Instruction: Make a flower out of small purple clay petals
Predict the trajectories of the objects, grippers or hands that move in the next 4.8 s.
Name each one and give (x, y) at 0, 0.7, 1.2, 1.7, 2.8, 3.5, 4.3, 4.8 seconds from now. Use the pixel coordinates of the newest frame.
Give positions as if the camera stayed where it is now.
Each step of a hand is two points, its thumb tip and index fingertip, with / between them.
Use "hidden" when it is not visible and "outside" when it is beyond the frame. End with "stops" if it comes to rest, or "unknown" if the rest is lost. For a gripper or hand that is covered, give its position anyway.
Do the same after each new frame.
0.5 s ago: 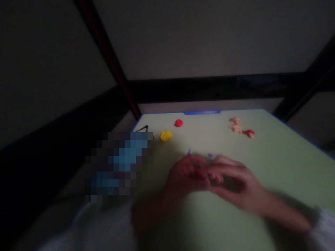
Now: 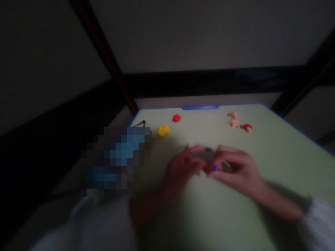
small purple clay petal: (216, 167) (212, 158) (213, 156) (213, 155) (214, 155) (211, 161) (205, 173) (207, 175)
left hand: (205, 162)/(204, 150) (202, 157)/(204, 152) (203, 160)/(204, 154) (203, 162)/(205, 157) (202, 161)/(203, 159) (206, 164)/(208, 166) (211, 178)/(211, 170) (214, 181)/(212, 172)
right hand: (208, 173)/(211, 175) (210, 161)/(208, 159) (212, 160)/(208, 160) (213, 156)/(205, 158) (212, 156)/(206, 159) (209, 166)/(207, 163) (209, 173)/(204, 170) (209, 178)/(207, 177)

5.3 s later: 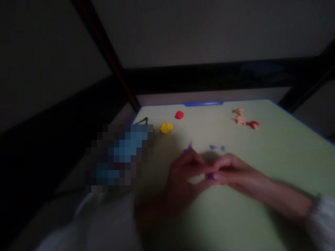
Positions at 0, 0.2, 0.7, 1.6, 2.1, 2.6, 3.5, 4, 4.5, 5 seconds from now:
small purple clay petal: (211, 176) (211, 176) (210, 173) (209, 168) (209, 169) (206, 169) (209, 166) (210, 163) (214, 167) (212, 166)
left hand: (220, 180)/(221, 172) (220, 179)/(221, 174) (218, 177)/(215, 176) (212, 169)/(212, 167) (215, 176)/(214, 166) (211, 171)/(211, 168) (216, 173)/(217, 161) (209, 166)/(211, 163) (214, 168)/(213, 170) (207, 160)/(209, 174)
right hand: (214, 178)/(209, 178) (213, 179)/(211, 173) (211, 175)/(212, 175) (212, 168)/(214, 175) (212, 172)/(212, 176) (213, 170)/(218, 177) (211, 170)/(209, 171) (212, 165)/(212, 170) (216, 173)/(208, 163) (217, 170)/(210, 168)

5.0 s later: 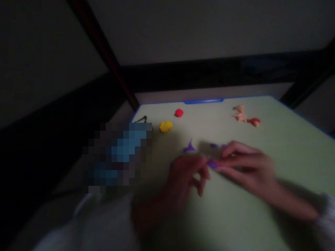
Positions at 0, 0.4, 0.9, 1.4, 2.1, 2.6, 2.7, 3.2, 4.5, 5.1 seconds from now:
left hand: (207, 159)/(209, 173) (211, 165)/(211, 175) (213, 167)/(210, 180) (217, 170)/(217, 174) (213, 165)/(212, 170) (213, 165)/(211, 169) (212, 165)/(210, 169) (209, 161)/(206, 167) (210, 162)/(207, 174) (209, 162)/(209, 170)
right hand: (217, 168)/(211, 167) (222, 170)/(211, 170) (215, 174)/(207, 166) (217, 173)/(210, 174) (215, 169)/(208, 167) (213, 169)/(208, 168) (213, 169)/(207, 168) (214, 169)/(210, 164) (217, 168)/(210, 166) (216, 167)/(210, 163)

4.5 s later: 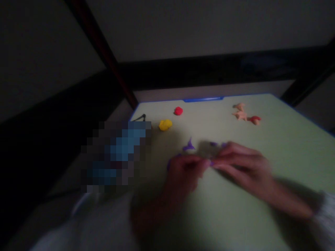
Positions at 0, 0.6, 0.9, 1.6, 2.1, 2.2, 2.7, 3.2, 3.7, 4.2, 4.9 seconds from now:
small purple clay petal: (211, 163) (213, 162) (212, 161) (215, 166) (214, 168) (213, 170) (214, 175) (215, 175) (213, 172) (217, 170) (217, 168)
left hand: (209, 161)/(206, 174) (208, 161)/(208, 169) (209, 162)/(210, 165) (214, 168)/(213, 169) (217, 171)/(215, 173) (217, 173)/(217, 175) (222, 177)/(217, 184) (222, 176)/(217, 183) (217, 176)/(217, 180) (213, 170)/(215, 177) (215, 169)/(216, 175)
right hand: (216, 167)/(210, 165) (216, 166)/(209, 162) (214, 166)/(211, 162) (218, 169)/(210, 166) (218, 171)/(210, 166) (218, 172)/(210, 167) (223, 178)/(212, 179) (224, 176)/(213, 176) (227, 174)/(218, 175) (224, 173)/(215, 170) (223, 173)/(215, 167)

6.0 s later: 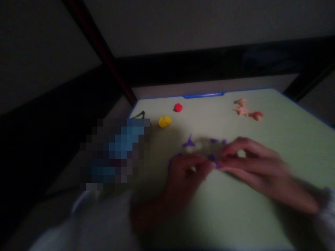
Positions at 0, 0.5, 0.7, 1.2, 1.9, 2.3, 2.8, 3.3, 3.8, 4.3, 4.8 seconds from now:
left hand: (213, 163)/(207, 181) (214, 165)/(214, 170) (216, 169)/(215, 171) (216, 170)/(215, 165) (220, 168)/(218, 172) (220, 169)/(217, 176) (222, 171)/(211, 177) (217, 166)/(212, 167) (221, 168)/(217, 171) (219, 167)/(213, 172) (218, 166)/(212, 170)
right hand: (228, 170)/(217, 167) (225, 166)/(217, 165) (226, 167)/(215, 167) (224, 166)/(217, 164) (219, 170)/(214, 167) (216, 172)/(210, 172) (216, 172)/(209, 170) (217, 167)/(210, 163) (216, 171)/(210, 169) (216, 171)/(210, 167) (219, 168)/(214, 171)

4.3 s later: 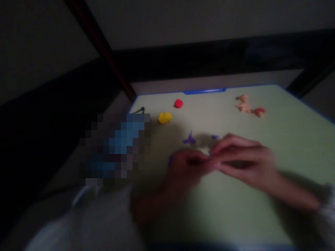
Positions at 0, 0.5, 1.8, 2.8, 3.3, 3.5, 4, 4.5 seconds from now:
left hand: (220, 163)/(213, 169) (218, 163)/(212, 167) (217, 167)/(213, 158) (213, 157)/(212, 167) (215, 160)/(211, 169) (219, 162)/(214, 167) (214, 160)/(210, 168) (214, 158)/(211, 166)
right hand: (216, 167)/(210, 163) (219, 165)/(214, 167) (222, 165)/(214, 163) (222, 164)/(215, 161) (218, 165)/(213, 161) (219, 164)/(213, 163) (222, 164)/(216, 163) (221, 163)/(214, 159)

